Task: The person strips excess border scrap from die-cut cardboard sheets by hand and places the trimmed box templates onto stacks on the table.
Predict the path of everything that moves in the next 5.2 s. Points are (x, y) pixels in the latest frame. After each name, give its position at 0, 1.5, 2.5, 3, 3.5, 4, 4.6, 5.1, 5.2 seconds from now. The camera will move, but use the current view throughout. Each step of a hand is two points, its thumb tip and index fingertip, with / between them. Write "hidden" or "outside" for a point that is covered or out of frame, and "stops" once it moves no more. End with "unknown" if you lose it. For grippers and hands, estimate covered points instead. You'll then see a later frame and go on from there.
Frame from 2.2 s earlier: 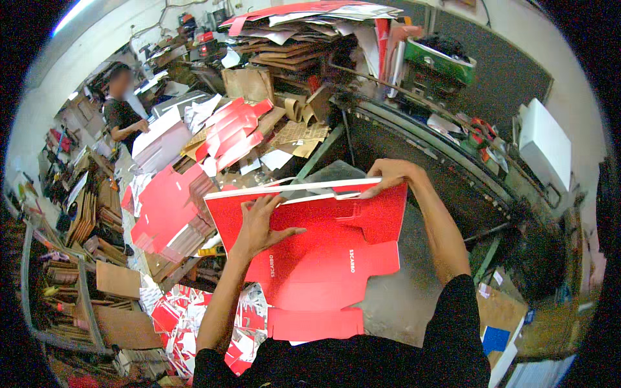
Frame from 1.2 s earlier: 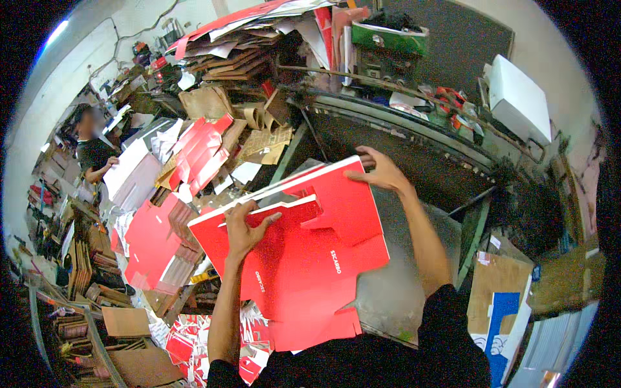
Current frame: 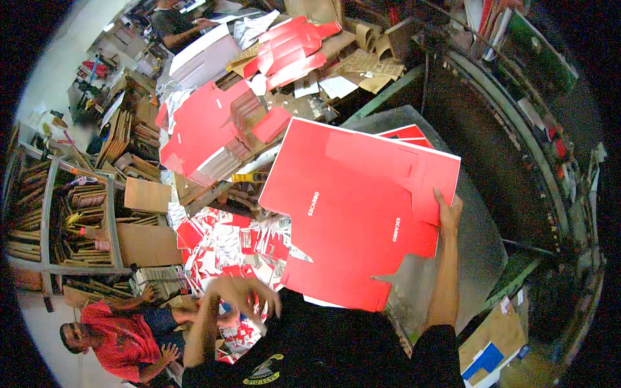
stack of red die-cut cardboard sheets: (354, 213) (374, 216) (376, 223) (370, 222) (354, 224) (361, 217) stops
left hand: (262, 316)/(272, 308) (446, 156)/(436, 153) (460, 170)/(443, 171) (452, 176)/(429, 177) (449, 177)/(444, 174) (432, 152)/(431, 150) (447, 152)/(429, 157) (446, 154)/(421, 153) (446, 156)/(420, 153)
right hand: (436, 189)/(440, 186) (450, 181)/(460, 163) (463, 183)/(455, 184) (450, 187)/(445, 189) (461, 183)/(454, 182) (467, 168)/(462, 164) (476, 169)/(462, 168) (468, 166)/(458, 171) (467, 168)/(457, 173)

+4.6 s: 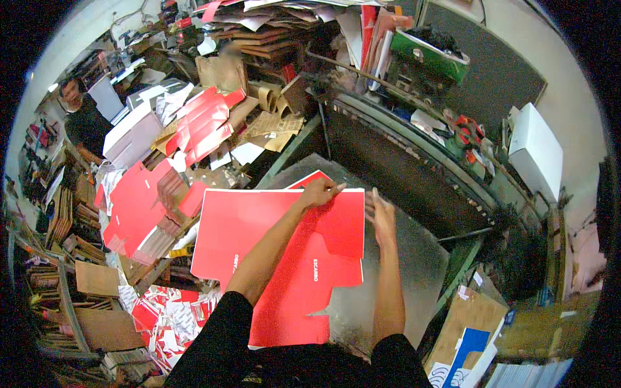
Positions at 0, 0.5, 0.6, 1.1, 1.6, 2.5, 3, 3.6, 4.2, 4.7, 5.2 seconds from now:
stack of red die-cut cardboard sheets: (289, 264) (286, 265) (285, 264) (287, 266) (281, 266) (280, 263) (273, 263) (289, 257) (287, 257) (285, 256) (261, 248)
left hand: (346, 187)/(332, 196) (343, 189)/(322, 195) (343, 190)/(320, 196) (345, 195)/(338, 201) (323, 196)/(316, 187) (215, 258)/(206, 244) (185, 263)/(209, 255) (172, 240)/(189, 243) (208, 240)/(217, 241) (221, 235)/(208, 223) (186, 246)/(171, 228)
right hand: (375, 191)/(365, 195) (367, 192)/(361, 199) (367, 194)/(361, 201) (374, 199)/(366, 205) (345, 227)/(347, 222) (338, 217)/(354, 210) (292, 233)/(305, 215) (338, 227)/(347, 219) (354, 234)/(364, 238) (356, 237)/(369, 239) (366, 218)/(361, 219)

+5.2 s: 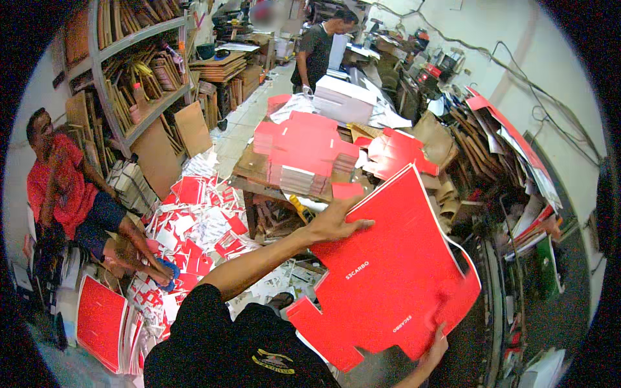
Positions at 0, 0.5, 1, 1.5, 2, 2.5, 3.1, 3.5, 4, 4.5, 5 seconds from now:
stack of red die-cut cardboard sheets: (388, 276) (446, 222) (437, 247) (443, 264) (384, 306) (385, 308) (382, 306) (384, 307) (377, 305) (374, 316) (369, 313)
left hand: (371, 224)/(369, 202) (390, 168)/(386, 139) (366, 198)/(361, 182) (367, 217)/(361, 218) (313, 302)/(307, 305) (395, 263)/(397, 247) (429, 246)/(423, 239) (429, 245)/(421, 242) (424, 260)/(408, 237) (418, 254)/(404, 242) (423, 252)/(411, 249)
right hand: (442, 324)/(433, 323) (492, 328)/(482, 335) (475, 348)/(477, 342) (514, 340)/(518, 334) (446, 273)/(446, 274) (434, 287)/(439, 281) (439, 292)/(449, 290) (433, 303)/(441, 300) (432, 307)/(443, 308) (438, 306)/(448, 310) (424, 277)/(416, 292)

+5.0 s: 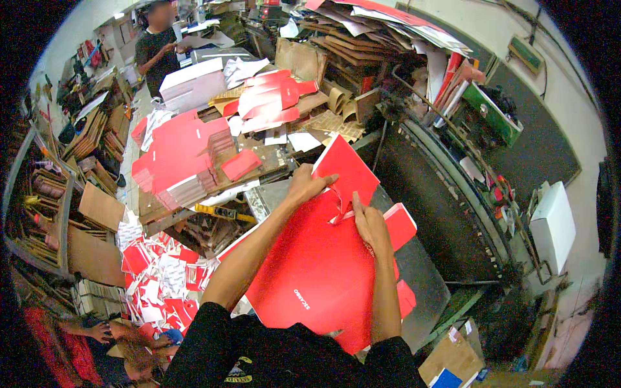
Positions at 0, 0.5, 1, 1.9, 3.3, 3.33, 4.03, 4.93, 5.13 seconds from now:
stack of red die-cut cardboard sheets: (325, 267) (322, 267) (321, 265) (313, 273) (313, 282) (312, 281) (317, 280) (321, 271) (328, 271)
left hand: (336, 176)/(324, 180) (341, 180)/(325, 191) (316, 177)/(303, 188) (279, 221)/(277, 223) (258, 230)/(244, 244) (259, 229)/(244, 243) (256, 234)/(233, 226) (267, 262)/(274, 268) (267, 262)/(281, 272)
right hand: (353, 200)/(358, 216) (352, 196)/(353, 219) (334, 195)/(348, 212) (336, 229)/(353, 221) (279, 257)/(283, 226) (278, 258)/(283, 228) (281, 256)/(282, 228) (289, 234)/(306, 212) (283, 220)/(303, 214)

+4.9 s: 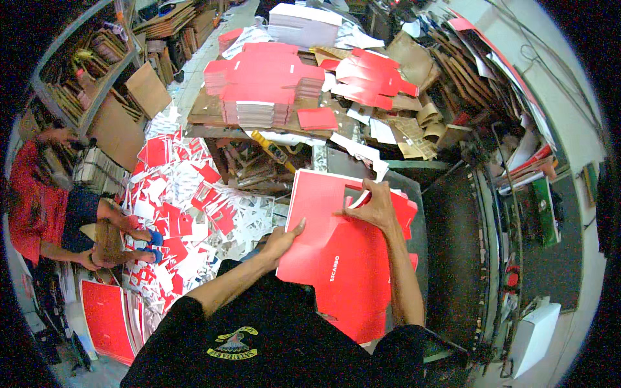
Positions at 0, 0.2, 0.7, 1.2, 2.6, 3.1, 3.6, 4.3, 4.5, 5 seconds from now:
stack of red die-cut cardboard sheets: (351, 257) (355, 261) (350, 262) (351, 263) (367, 278) (368, 269) (366, 280) (382, 284) (408, 294) (436, 270)
red and white cardboard border scrap: hidden hidden (299, 242) (294, 237) (271, 118) (172, 236) hidden hidden hidden hidden
left hand: (307, 222)/(304, 230) (304, 222)/(307, 237) (331, 216)/(331, 185) (333, 195)/(317, 192) (265, 36)/(254, 46) (171, 185)/(150, 191) (223, 205)/(211, 196) (349, 296)/(350, 278) (375, 304)/(389, 283) (400, 236)/(400, 206)
right hand: (342, 208)/(369, 197) (345, 192)/(364, 197) (356, 186)/(360, 175) (369, 198)/(364, 188) (345, 206)/(343, 200) (341, 198)/(350, 212) (401, 219)/(396, 218) (405, 286)/(402, 288) (410, 268)/(408, 268) (430, 298)/(428, 293)

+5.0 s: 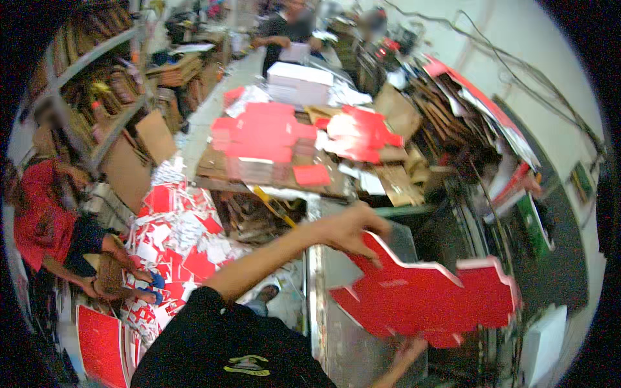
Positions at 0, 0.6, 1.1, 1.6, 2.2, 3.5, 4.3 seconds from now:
stack of red die-cut cardboard sheets: (422, 299) (412, 299) (355, 234) (343, 153) (272, 106) (265, 133) (270, 128)
left hand: (378, 266)/(377, 241) (365, 244)/(359, 228) (288, 176)/(286, 180) (211, 287)/(198, 283) (202, 210)/(198, 212) (236, 149)/(227, 151) (246, 142)/(236, 142)
right hand: (423, 329)/(422, 326) (407, 331)/(411, 329) (385, 277)/(393, 277) (380, 173)/(393, 174) (299, 113)/(299, 116) (276, 161)/(283, 165) (277, 163)/(288, 160)

